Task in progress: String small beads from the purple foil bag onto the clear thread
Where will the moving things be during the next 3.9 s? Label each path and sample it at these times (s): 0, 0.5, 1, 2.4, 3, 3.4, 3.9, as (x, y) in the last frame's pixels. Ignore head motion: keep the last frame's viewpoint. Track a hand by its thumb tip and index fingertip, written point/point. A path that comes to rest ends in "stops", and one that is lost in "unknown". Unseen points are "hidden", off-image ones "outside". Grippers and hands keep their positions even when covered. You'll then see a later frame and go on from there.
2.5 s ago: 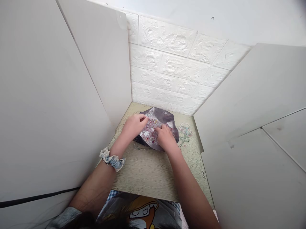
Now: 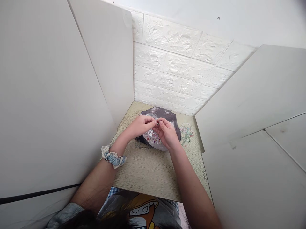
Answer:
clear beading thread: (156, 123) (155, 122) (154, 122) (155, 121) (158, 121) (163, 124) (169, 122)
left hand: (157, 123)/(156, 129) (155, 122)/(149, 128) (154, 122)/(148, 127) (157, 122)/(157, 128) (159, 122)/(158, 127) (153, 127)/(153, 132) (144, 128)/(142, 132)
right hand: (159, 121)/(159, 121) (157, 123)/(157, 122) (157, 123)/(156, 123) (157, 124)/(155, 121) (158, 124)/(157, 125) (171, 118)/(170, 119) (192, 115)/(190, 119)

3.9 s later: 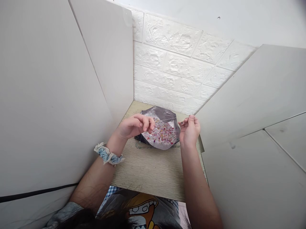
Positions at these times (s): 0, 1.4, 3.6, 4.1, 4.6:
clear beading thread: (168, 121) (165, 117) (155, 115) (159, 110) (156, 113)
left hand: (143, 127)/(141, 131) (144, 113)/(144, 131) (156, 117)/(157, 120) (158, 110)/(160, 113) (155, 113)/(158, 116)

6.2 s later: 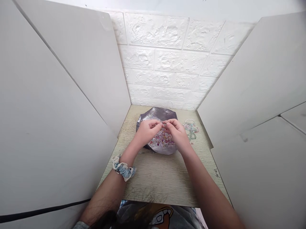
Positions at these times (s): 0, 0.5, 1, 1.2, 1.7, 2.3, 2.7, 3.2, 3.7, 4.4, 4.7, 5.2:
clear beading thread: (162, 124) (163, 124) (163, 124) (163, 125) (162, 124) (166, 126) (174, 123) (165, 115) (159, 123) (153, 119) (153, 119) (159, 127)
small bead: hidden hidden hidden hidden hidden hidden hidden hidden hidden hidden (154, 133) (162, 126)
left hand: (162, 125)/(164, 128) (164, 125)/(167, 129) (164, 125)/(165, 132) (165, 125)/(164, 133) (164, 123)/(157, 132) (163, 127)/(164, 132) (151, 128)/(150, 134) (148, 114)/(149, 126) (161, 123)/(157, 131) (153, 119)/(156, 121) (152, 120)/(156, 123) (159, 128)/(163, 133)
right hand: (167, 123)/(166, 123) (166, 125)/(166, 123) (165, 125)/(166, 123) (164, 126)/(165, 124) (164, 126)/(162, 125) (172, 122)/(169, 122) (201, 115)/(198, 118) (187, 114)/(184, 116) (162, 124)/(159, 124) (155, 138)/(156, 141) (156, 133)/(155, 136) (164, 125)/(163, 124)

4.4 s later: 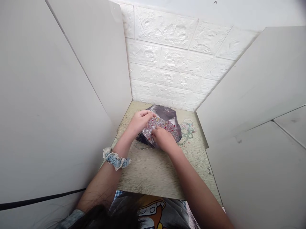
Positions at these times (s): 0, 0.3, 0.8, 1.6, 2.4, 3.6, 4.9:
clear beading thread: (154, 115) (154, 116) (160, 123) (159, 123) (159, 123) (164, 124) (163, 119)
small bead: hidden (154, 129) (162, 122) (161, 123) (160, 123) hidden hidden
left hand: (154, 115)/(156, 118) (153, 117)/(156, 119) (160, 124)/(162, 129) (161, 123)/(159, 131) (160, 125)/(157, 131) (160, 125)/(160, 132) (147, 116)/(153, 132)
right hand: (154, 134)/(154, 138) (155, 130)/(154, 133) (165, 122)/(164, 121) (163, 124)/(163, 123) (162, 125)/(163, 123) (168, 123)/(169, 125) (176, 113)/(175, 115)

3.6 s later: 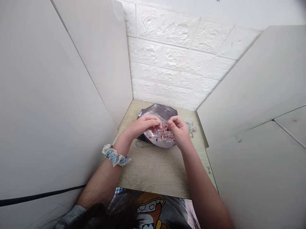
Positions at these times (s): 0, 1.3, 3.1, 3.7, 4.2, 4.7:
clear beading thread: (164, 123) (163, 118) (220, 58) (214, 52) (196, 66) (164, 121)
left hand: (160, 123)/(160, 130) (148, 114)/(153, 130) (161, 126)/(164, 132) (159, 134)/(166, 134) (150, 123)/(160, 133) (157, 119)/(165, 124)
right hand: (168, 122)/(169, 124) (177, 111)/(176, 113) unknown

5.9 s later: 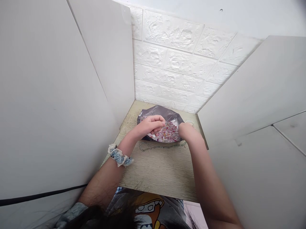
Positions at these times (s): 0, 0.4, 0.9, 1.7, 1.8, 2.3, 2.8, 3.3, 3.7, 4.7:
small bead: hidden hidden hidden (173, 126) (172, 127) (170, 123) (173, 119) (173, 119) (172, 120) (169, 124)
left hand: (165, 124)/(163, 126) (168, 126)/(166, 129) (169, 129)/(167, 132) (164, 129)/(161, 130) (164, 127)/(161, 128) (169, 125)/(168, 129) (168, 125)/(167, 127) (168, 127)/(166, 130) stops
right hand: (182, 133)/(177, 134) (181, 134)/(178, 134) (182, 137)/(178, 137) (175, 127)/(172, 127) (175, 127)/(171, 127) (172, 124)/(169, 123) (175, 120)/(173, 118) (176, 119)/(174, 119) (175, 120)/(173, 119) (169, 125)/(169, 127)

